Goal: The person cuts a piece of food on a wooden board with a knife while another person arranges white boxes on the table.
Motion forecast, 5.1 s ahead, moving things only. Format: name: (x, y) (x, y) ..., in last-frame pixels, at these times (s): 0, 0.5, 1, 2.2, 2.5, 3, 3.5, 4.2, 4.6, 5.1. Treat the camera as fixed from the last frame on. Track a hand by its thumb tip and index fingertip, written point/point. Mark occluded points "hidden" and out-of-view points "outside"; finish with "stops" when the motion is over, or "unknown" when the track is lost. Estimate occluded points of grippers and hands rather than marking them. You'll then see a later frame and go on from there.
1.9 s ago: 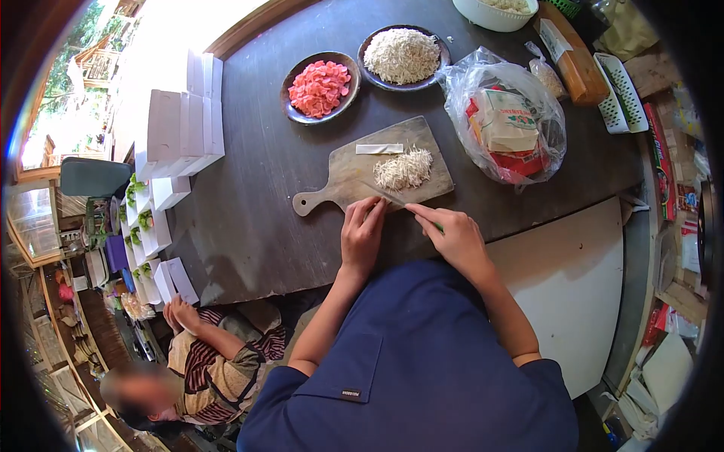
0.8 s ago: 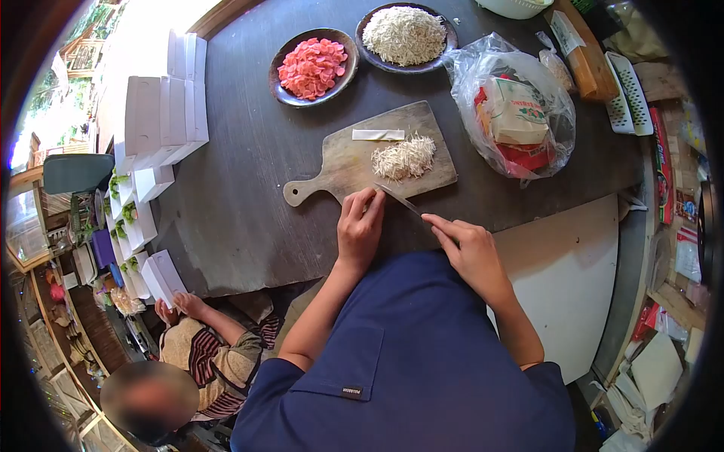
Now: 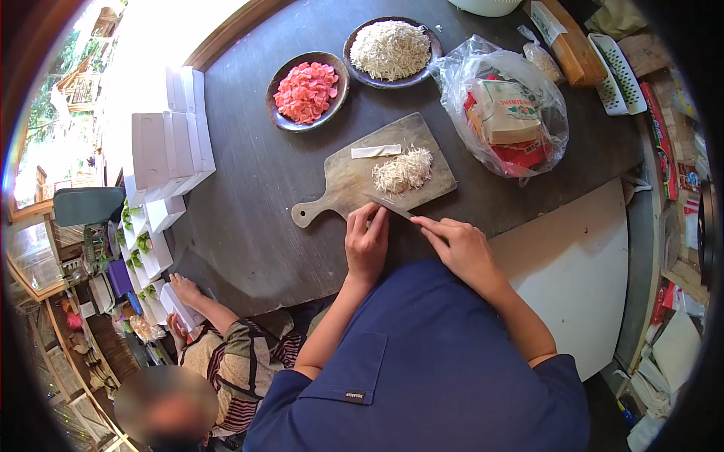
small knife with green handle: (403, 214) (410, 217) (401, 211) (394, 205) (404, 215) (401, 214) (394, 206) (403, 215) (389, 204) (386, 207)
right hand: (425, 233)/(415, 217) (433, 235)/(422, 220) (423, 229)/(413, 212) (414, 219)/(404, 206) (424, 231)/(416, 217) (422, 230)/(413, 216) (412, 220)/(403, 207) (423, 228)/(415, 217) (405, 216)/(398, 204) (407, 221)/(400, 208)

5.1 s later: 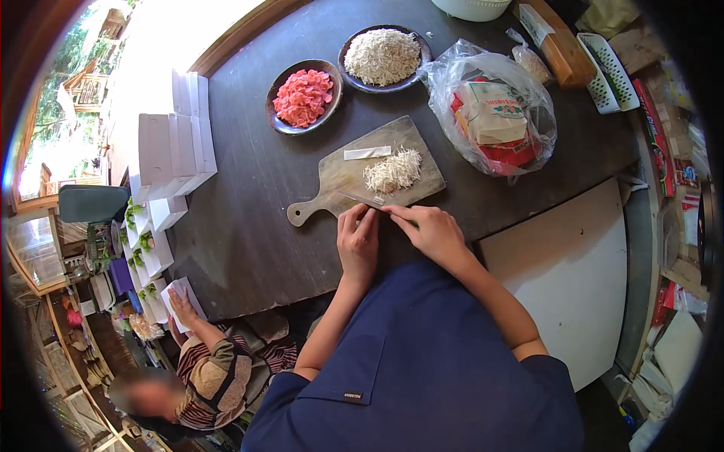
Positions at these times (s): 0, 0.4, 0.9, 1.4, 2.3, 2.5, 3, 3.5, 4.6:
small knife with green handle: (376, 206) (393, 214) (384, 206) (380, 201) (395, 216) (399, 218) (395, 217) (385, 211) (384, 211)
right hand: (396, 219)/(390, 207) (413, 226)/(406, 215) (402, 219)/(396, 208) (397, 212)/(391, 199) (412, 228)/(404, 216) (414, 229)/(407, 218) (412, 226)/(404, 215) (400, 222)/(393, 211) (400, 221)/(394, 208)

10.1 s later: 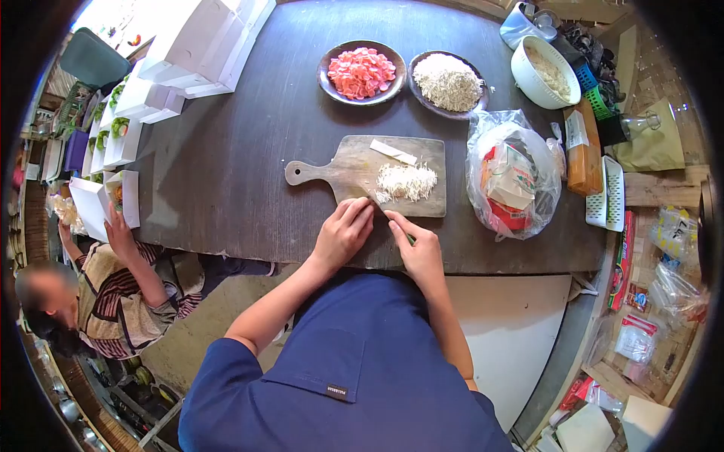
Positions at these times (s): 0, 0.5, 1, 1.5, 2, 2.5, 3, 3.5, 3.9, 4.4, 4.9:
small knife with green handle: (384, 210) (389, 220) (395, 219) (395, 228) (386, 213) (397, 229) (394, 220) (387, 215) (391, 223) (392, 224) (387, 213)
right hand: (393, 224)/(391, 212) (400, 234)/(396, 221) (404, 236)/(400, 226) (406, 243)/(402, 232) (399, 229)/(395, 217) (407, 243)/(405, 230) (403, 236)/(401, 224) (398, 228)/(394, 215) (400, 237)/(397, 223) (402, 240)/(401, 228) (396, 227)/(395, 215)

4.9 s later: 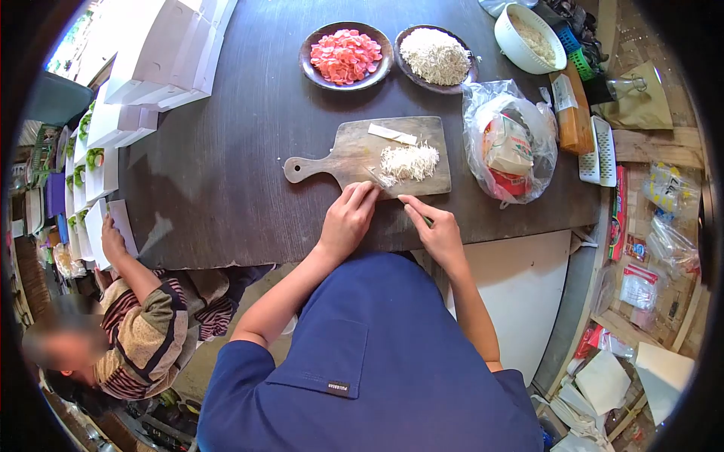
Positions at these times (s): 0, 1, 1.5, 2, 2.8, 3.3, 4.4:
small knife with green handle: (396, 197) (396, 202) (397, 205) (399, 204) (410, 208) (407, 210) (395, 203)
right hand: (407, 209)/(404, 197) (407, 215)/(402, 203) (409, 218)/(405, 204) (413, 217)/(406, 204) (421, 218)/(426, 225) (418, 218)/(429, 234) (405, 211)/(415, 225)

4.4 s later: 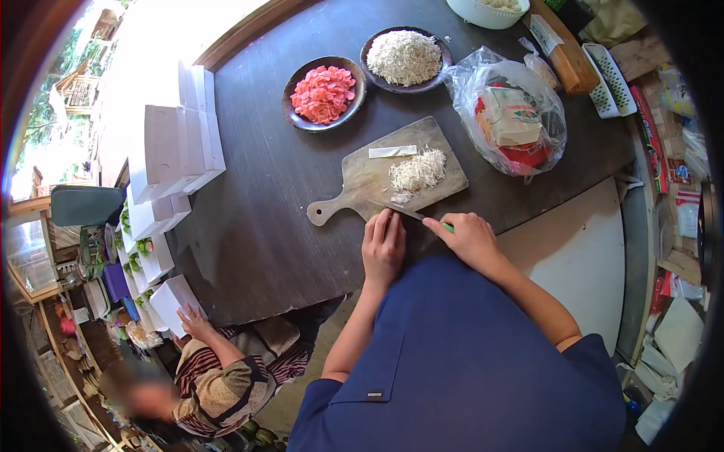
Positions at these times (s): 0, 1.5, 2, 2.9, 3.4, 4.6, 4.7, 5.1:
small knife with green handle: (416, 216) (405, 210) (421, 217) (403, 209) (409, 213) (409, 213) (405, 212) (413, 215)
right hand: (426, 222)/(443, 231) (417, 213)/(434, 222) (430, 223)/(448, 231) (413, 215)/(432, 222) (419, 218)/(438, 224) (417, 218)/(437, 225) (414, 216)/(435, 223) (420, 220)/(441, 225)

